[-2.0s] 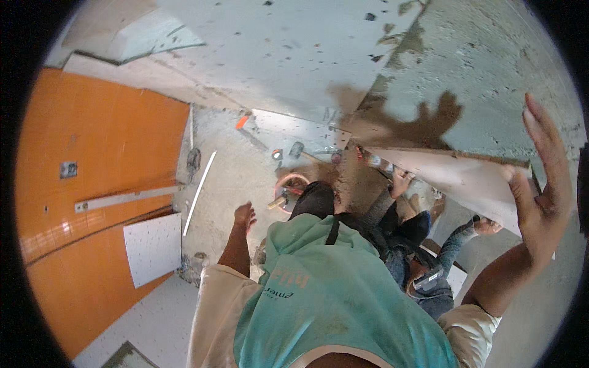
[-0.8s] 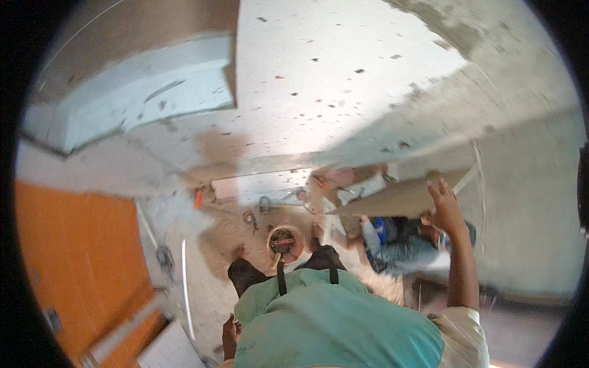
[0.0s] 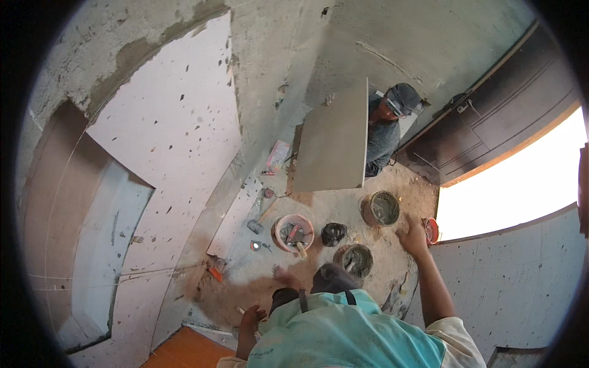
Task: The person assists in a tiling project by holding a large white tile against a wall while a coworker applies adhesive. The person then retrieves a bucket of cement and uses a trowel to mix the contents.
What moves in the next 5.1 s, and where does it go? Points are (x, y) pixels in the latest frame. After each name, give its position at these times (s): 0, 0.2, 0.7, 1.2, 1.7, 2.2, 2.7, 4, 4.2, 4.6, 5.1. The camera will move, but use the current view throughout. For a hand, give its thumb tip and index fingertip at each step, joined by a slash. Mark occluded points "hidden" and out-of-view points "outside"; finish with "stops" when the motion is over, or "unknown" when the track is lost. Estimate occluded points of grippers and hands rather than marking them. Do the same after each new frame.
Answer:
left hand: (255, 307)/(258, 308) (262, 312)/(265, 315) (260, 340)/(262, 335) (239, 334)/(245, 330) (242, 334)/(249, 319) (240, 333)/(248, 316) (234, 332)/(239, 314) (239, 317)/(248, 311) (258, 329)/(267, 323) (290, 327)/(286, 324) (298, 333)/(292, 327)
right hand: (395, 232)/(405, 215) (380, 273)/(390, 258) (349, 336)/(356, 327) (338, 335)/(346, 330) (324, 348)/(331, 347) (326, 345)/(330, 344) (322, 347)/(328, 345) (314, 347)/(317, 347) (318, 350)/(313, 352) (330, 361)/(319, 363) (355, 363)/(347, 367)

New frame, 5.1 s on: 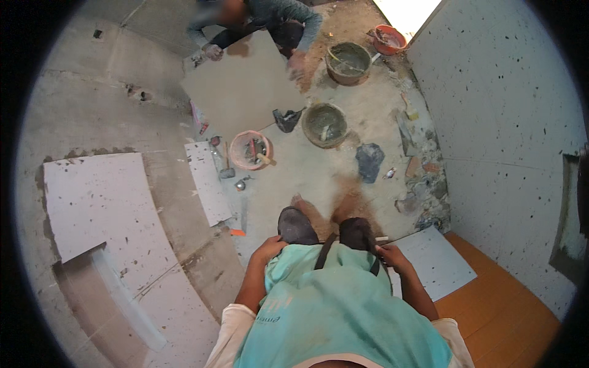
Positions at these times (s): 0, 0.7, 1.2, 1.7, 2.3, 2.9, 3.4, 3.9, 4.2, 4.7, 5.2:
mortar bucket with yellow handle: (349, 63) (349, 63) (349, 63) (347, 61) (365, 95) (372, 118) stops
left hand: (286, 246)/(285, 242) (327, 218)/(307, 209) (337, 204)/(316, 195) (340, 203)/(320, 194) (342, 206)/(321, 203) (337, 206)/(314, 201) (344, 162)/(334, 160) (338, 152)/(327, 142) (337, 162)/(323, 145) (349, 149)/(344, 138) (350, 135)/(346, 131)
right hand: (374, 246)/(374, 254) (381, 202)/(389, 202) (368, 113)/(373, 105) (344, 73)/(350, 74) (386, 94)/(386, 103) (406, 151)/(410, 158) (388, 208)/(402, 196) (390, 180)/(403, 169) (388, 161)/(400, 154) (386, 152)/(395, 149) (390, 155)/(398, 153)

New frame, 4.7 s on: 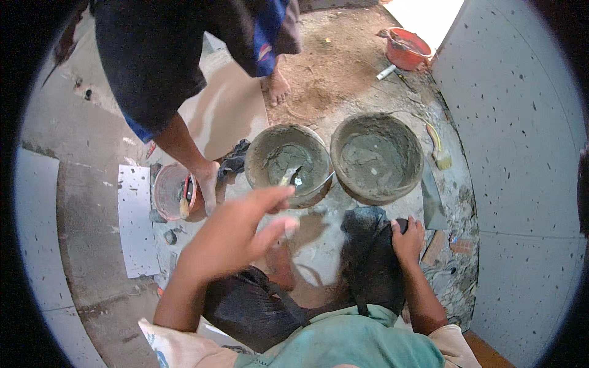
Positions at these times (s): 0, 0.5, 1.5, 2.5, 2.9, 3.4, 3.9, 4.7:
mortar bucket with wire handle: (288, 165) (287, 162) (286, 166) (286, 169) (299, 174) (300, 182) (292, 185) (292, 185)
left hand: (292, 224)/(288, 189) (331, 186)/(325, 179) (318, 195)/(313, 190) (254, 140)/(249, 145) (264, 145)/(258, 152) (258, 170)/(262, 176) (248, 238)/(249, 246) (183, 252)/(187, 252)
right hand: (397, 224)/(413, 219) (403, 231)/(418, 226) (398, 231)/(413, 225) (412, 237)/(426, 234) (405, 232)/(420, 228) (405, 230)/(420, 225) stops

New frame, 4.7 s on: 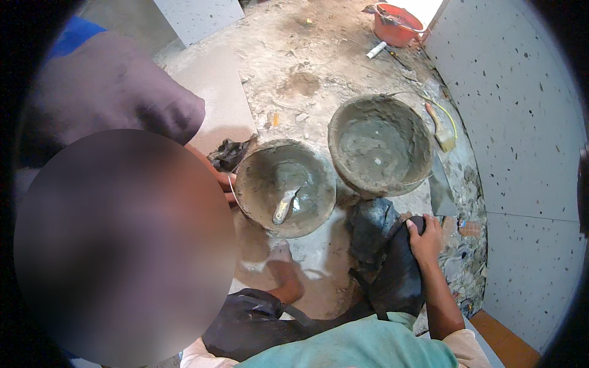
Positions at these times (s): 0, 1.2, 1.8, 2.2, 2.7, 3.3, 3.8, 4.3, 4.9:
pink bucket of tools: hidden (219, 287) (217, 287) (226, 345) outside outside stops
left hand: (180, 271)/(183, 269) (291, 281)/(291, 277) (231, 310)/(234, 309) (234, 357)/(234, 354) outside (316, 352)/(319, 353) (220, 335)/(223, 334) (184, 272)/(179, 273) (175, 252)/(163, 253)
right hand: (413, 224)/(427, 216) (394, 218)/(407, 205) (400, 207)/(409, 196) (401, 205)/(410, 194) (397, 201)/(406, 191) (392, 205)/(400, 196) (386, 206)/(397, 205) (429, 225)/(433, 233) (458, 253)/(458, 253)

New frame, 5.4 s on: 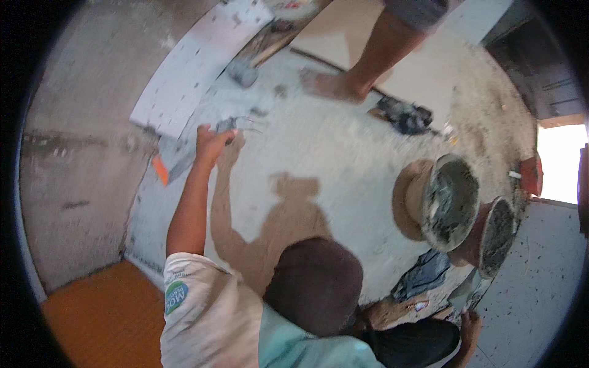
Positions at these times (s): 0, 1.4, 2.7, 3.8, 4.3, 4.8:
flat scraper trowel: (434, 210) (434, 210) (434, 210) (434, 210) (420, 202) (447, 199)
small round tape measure: (225, 128) (435, 266) hidden hidden hidden hidden
try square with orange handle: (175, 168) (187, 153) (155, 239) hidden hidden hidden
left hand: (233, 131)/(210, 126) (191, 163)/(190, 159) (115, 225)/(121, 227) (431, 173)/(414, 138) (417, 174)/(410, 175) (429, 181)/(421, 179)
right hand: (464, 311)/(467, 311) (428, 280)/(431, 284) (495, 233)/(496, 219) (492, 244)/(495, 229) (422, 206)/(420, 206) (446, 209)/(450, 212)

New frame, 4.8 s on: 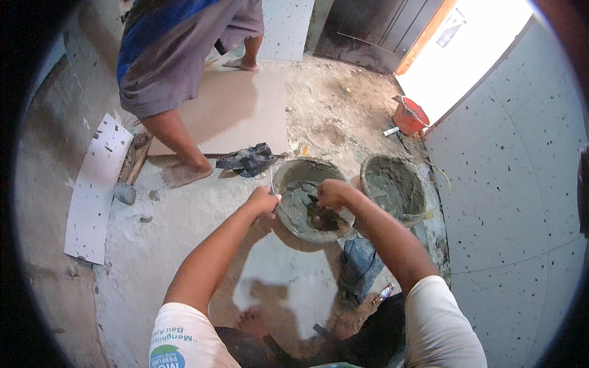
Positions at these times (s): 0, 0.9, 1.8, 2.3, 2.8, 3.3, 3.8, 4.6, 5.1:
mortar bucket with wire handle: (311, 200) (304, 200) (289, 202) (288, 203) (286, 201) (286, 203) (281, 200) (282, 200) (331, 212)
flat scraper trowel: (315, 198) (346, 214) (319, 223) (331, 242) (340, 234) (328, 245) (347, 231) (406, 244) (426, 225)
left hand: (282, 196)/(278, 200) (272, 169)/(264, 176) (244, 170)/(247, 182) (247, 170)/(247, 180) (244, 169)/(245, 178) (243, 170)/(245, 181) (239, 168)/(239, 174) (237, 165)/(229, 168) (344, 281)/(345, 268)
right hand: (317, 206)/(326, 205) (352, 245)/(344, 240) (331, 241)/(338, 228) (340, 261)/(346, 253) (343, 253)/(347, 250) (338, 252)/(334, 261) (352, 247)/(360, 241) (411, 253)/(416, 252) (435, 242)/(434, 252)

